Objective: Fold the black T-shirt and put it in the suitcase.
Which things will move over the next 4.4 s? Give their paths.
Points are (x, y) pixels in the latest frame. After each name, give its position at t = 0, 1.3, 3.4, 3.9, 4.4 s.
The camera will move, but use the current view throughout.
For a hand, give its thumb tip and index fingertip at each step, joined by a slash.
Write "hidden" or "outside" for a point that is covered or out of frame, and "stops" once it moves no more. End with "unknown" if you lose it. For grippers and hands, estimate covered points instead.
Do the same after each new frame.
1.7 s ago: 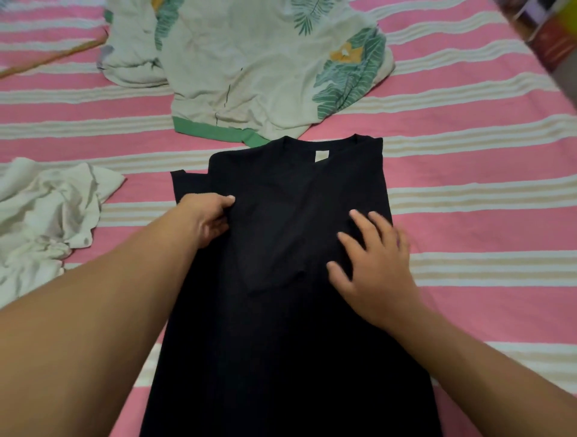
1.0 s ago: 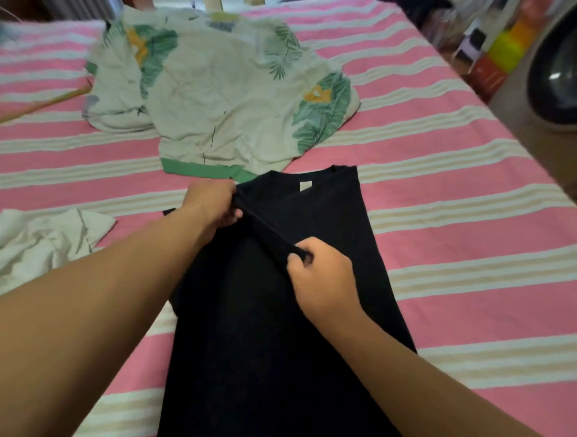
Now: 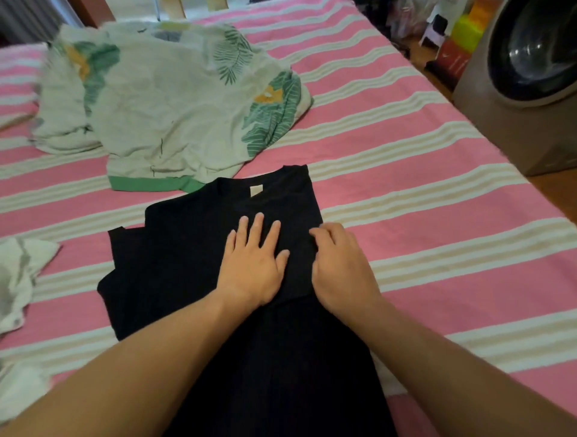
black T-shirt: (257, 311) (219, 332) outside (308, 435) (308, 383)
left hand: (286, 246)/(276, 216) (37, 340)/(45, 370) outside outside outside
right hand: (319, 256)/(313, 226) (216, 271)/(226, 237) (337, 235)/(324, 233) (357, 203)/(350, 212) (368, 238)/(347, 212)

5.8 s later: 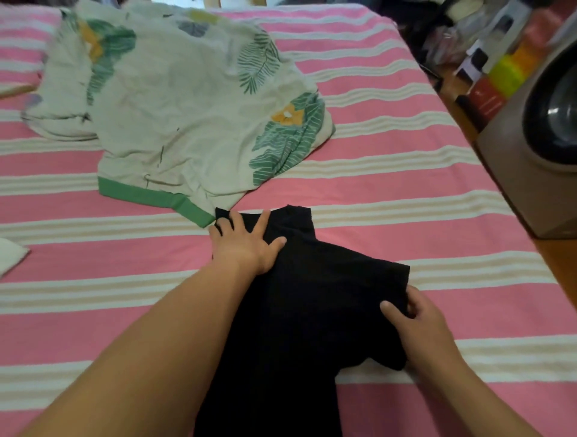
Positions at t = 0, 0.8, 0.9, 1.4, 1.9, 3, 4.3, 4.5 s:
black T-shirt: (288, 333) (269, 340) (269, 338) (265, 361) outside outside outside outside
left hand: (282, 235)/(261, 208) (227, 256)/(222, 271) (223, 246)/(217, 254) (215, 247)/(215, 241) (194, 361)/(213, 322) outside outside outside
right hand: (382, 302)/(377, 284) (305, 244)/(302, 242) (315, 235)/(315, 231) (305, 241)/(306, 239) (331, 351)/(319, 317) outside outside outside

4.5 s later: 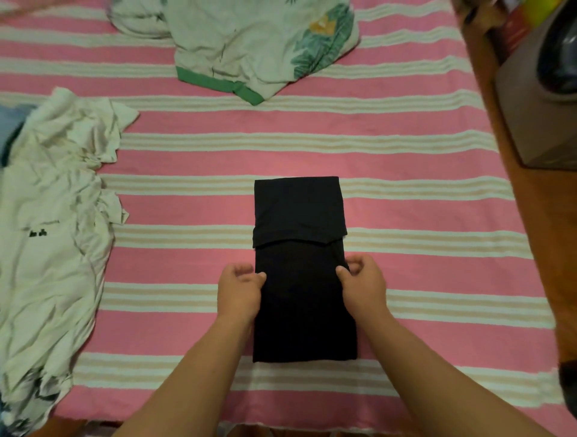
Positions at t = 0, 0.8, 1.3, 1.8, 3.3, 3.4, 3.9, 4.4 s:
black T-shirt: (302, 268) (300, 267) (301, 271) (307, 264) outside outside outside outside
left hand: (261, 273)/(253, 268) (270, 354)/(283, 345) (252, 230)/(249, 219) (304, 246)/(303, 222) outside outside outside outside
right hand: (342, 266)/(346, 260) (347, 342)/(319, 318) (334, 229)/(337, 217) (321, 248)/(329, 225) outside outside outside outside

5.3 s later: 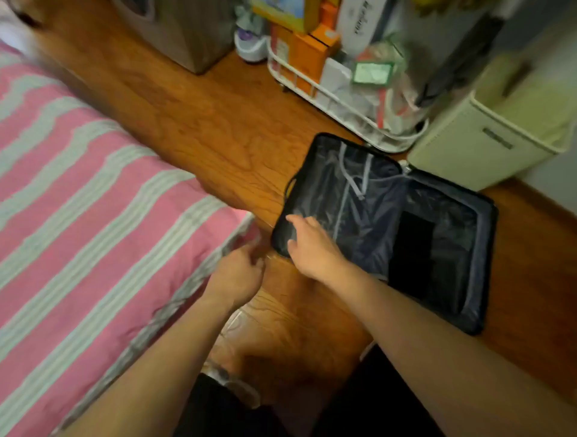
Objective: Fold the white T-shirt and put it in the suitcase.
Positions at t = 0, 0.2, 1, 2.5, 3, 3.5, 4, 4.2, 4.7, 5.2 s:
left hand: (259, 258)/(263, 247) (50, 329)/(63, 309) outside unknown
right hand: (289, 236)/(288, 213) (147, 279)/(142, 257) outside outside unknown

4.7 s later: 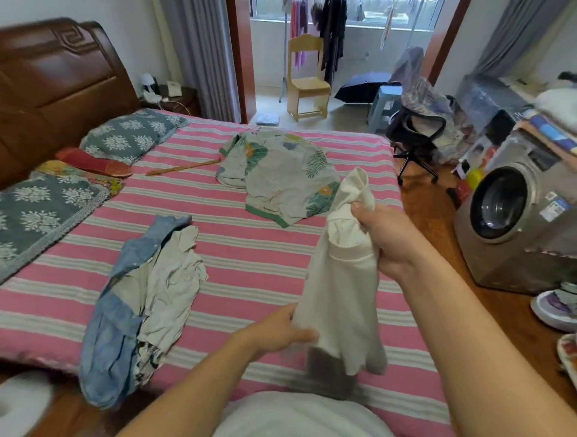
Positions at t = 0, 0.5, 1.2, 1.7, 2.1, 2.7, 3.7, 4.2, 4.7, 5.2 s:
white T-shirt with small chest logo: (343, 293) (324, 307) (293, 291) (302, 326) (301, 332) (293, 346) (267, 336) (247, 346) (251, 386) (240, 421)
left hand: (323, 331)/(320, 307) (311, 242)/(320, 245) (200, 222)/(200, 222) (290, 301)/(286, 294) (301, 287)/(310, 285) (295, 297)/(286, 278) (177, 261)/(189, 265) (115, 328)/(125, 322) (99, 403)/(109, 394) outside
right hand: (348, 208)/(339, 209) (354, 255)/(360, 215) (363, 299)/(366, 302) (322, 315)/(320, 303) (315, 285)/(306, 282) (309, 315)/(287, 295) (333, 356)/(318, 351) (379, 347)/(370, 347) (375, 427)/(372, 408) outside

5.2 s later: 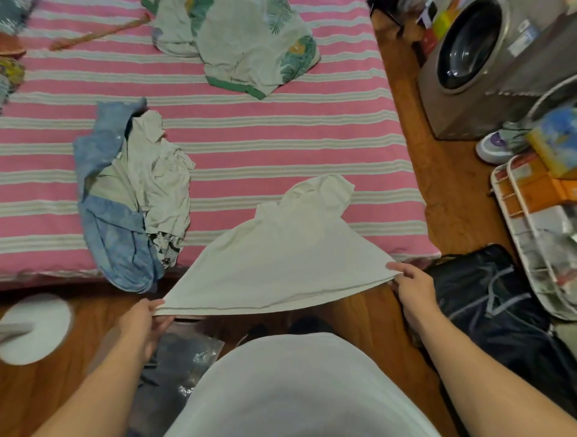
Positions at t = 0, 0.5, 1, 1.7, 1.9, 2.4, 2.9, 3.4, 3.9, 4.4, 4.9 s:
white T-shirt with small chest logo: (288, 257) (291, 266) (293, 158) outside (320, 94) (305, 168) (301, 178) (300, 179) (300, 180) (304, 174) (293, 161)
left hand: (157, 308)/(164, 303) (180, 316)/(185, 311) (166, 88)/(164, 67) outside (207, 134)/(213, 123) (229, 240)/(237, 236) (221, 248)/(224, 246) (217, 255)/(224, 249) (242, 219)/(240, 223) (312, 137)/(305, 131) (312, 139)/(306, 131)
right hand: (391, 273)/(384, 267) (392, 297)/(387, 294) (427, 90)/(423, 78) outside (450, 124)/(447, 101) (382, 229)/(378, 224) (380, 244)/(376, 240) (380, 247)/(383, 248) (383, 211)/(386, 213) (361, 134)/(363, 138) (336, 127)/(341, 112)

